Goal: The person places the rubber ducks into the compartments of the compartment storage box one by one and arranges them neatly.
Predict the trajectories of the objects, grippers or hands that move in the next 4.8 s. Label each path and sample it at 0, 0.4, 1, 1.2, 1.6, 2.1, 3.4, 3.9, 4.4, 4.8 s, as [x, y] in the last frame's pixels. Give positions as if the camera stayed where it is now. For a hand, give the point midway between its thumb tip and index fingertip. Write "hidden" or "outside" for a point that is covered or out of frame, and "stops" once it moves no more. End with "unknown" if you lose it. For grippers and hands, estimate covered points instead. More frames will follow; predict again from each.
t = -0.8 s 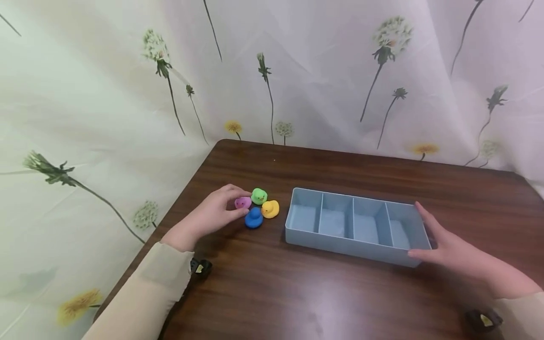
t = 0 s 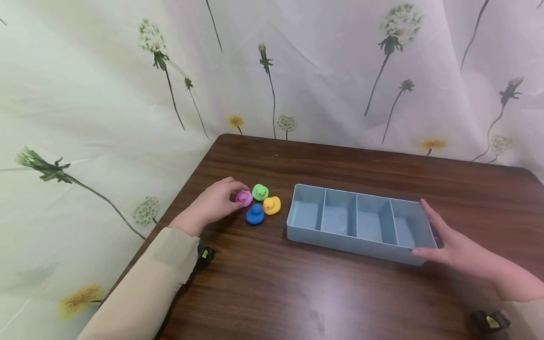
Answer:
pink rubber duck: [244, 198] [245, 198] [245, 198] [246, 197] [247, 195] [253, 194] [299, 191] [313, 198] [316, 205] [316, 209]
left hand: [236, 199] [236, 200] [236, 200] [236, 199] [239, 197] [244, 194] [292, 192] [306, 199] [309, 207] [308, 209]

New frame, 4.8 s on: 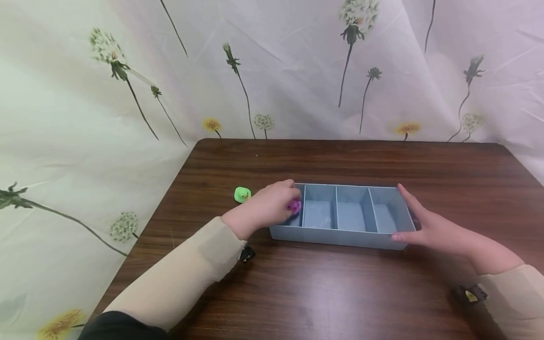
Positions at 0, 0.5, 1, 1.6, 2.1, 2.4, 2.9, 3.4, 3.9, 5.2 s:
left hand: [286, 208] [285, 209] [283, 212] [282, 213] [281, 213] [282, 209] [256, 180] [226, 183] [235, 190] [234, 193]

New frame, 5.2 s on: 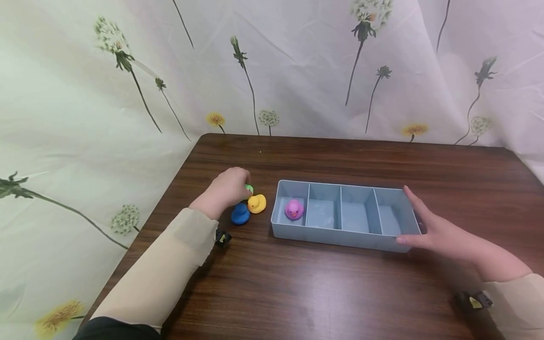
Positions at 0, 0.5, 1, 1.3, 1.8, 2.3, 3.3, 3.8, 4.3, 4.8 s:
green rubber duck: [248, 190] [247, 186] [251, 184] [254, 182] [260, 179] [270, 178] [303, 183] [315, 190] [325, 195] [327, 200]
left hand: [238, 190] [237, 186] [240, 185] [244, 182] [251, 179] [260, 178] [292, 183] [303, 189] [311, 196] [317, 201]

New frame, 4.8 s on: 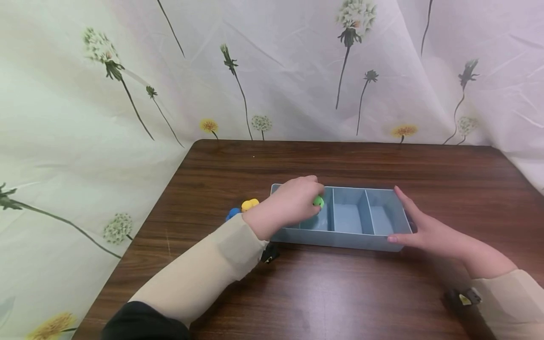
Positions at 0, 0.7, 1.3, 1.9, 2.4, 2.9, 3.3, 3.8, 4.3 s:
green rubber duck: [318, 202] [320, 209] [322, 211] [322, 212] stops
left hand: [309, 203] [309, 210] [308, 212] [310, 213] stops

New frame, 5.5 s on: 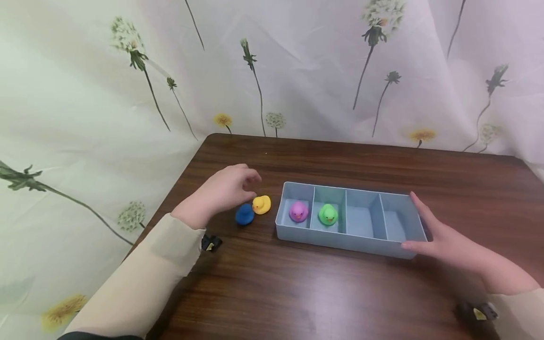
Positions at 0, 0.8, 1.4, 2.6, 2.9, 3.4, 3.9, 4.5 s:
yellow rubber duck: [262, 204] [263, 205] [264, 205] [277, 186] [294, 186] [315, 190] [332, 193] [354, 199]
left hand: [248, 191] [250, 203] [253, 204] [267, 187] [283, 187] [303, 191] [321, 194] [343, 198]

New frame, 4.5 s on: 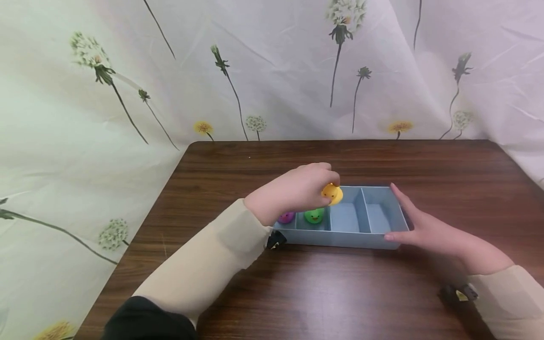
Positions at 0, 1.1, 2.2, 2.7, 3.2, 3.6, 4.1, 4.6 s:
yellow rubber duck: [332, 195] [355, 203] [355, 209] [354, 212] [354, 214] stops
left hand: [322, 195] [345, 203] [342, 208] [341, 209] stops

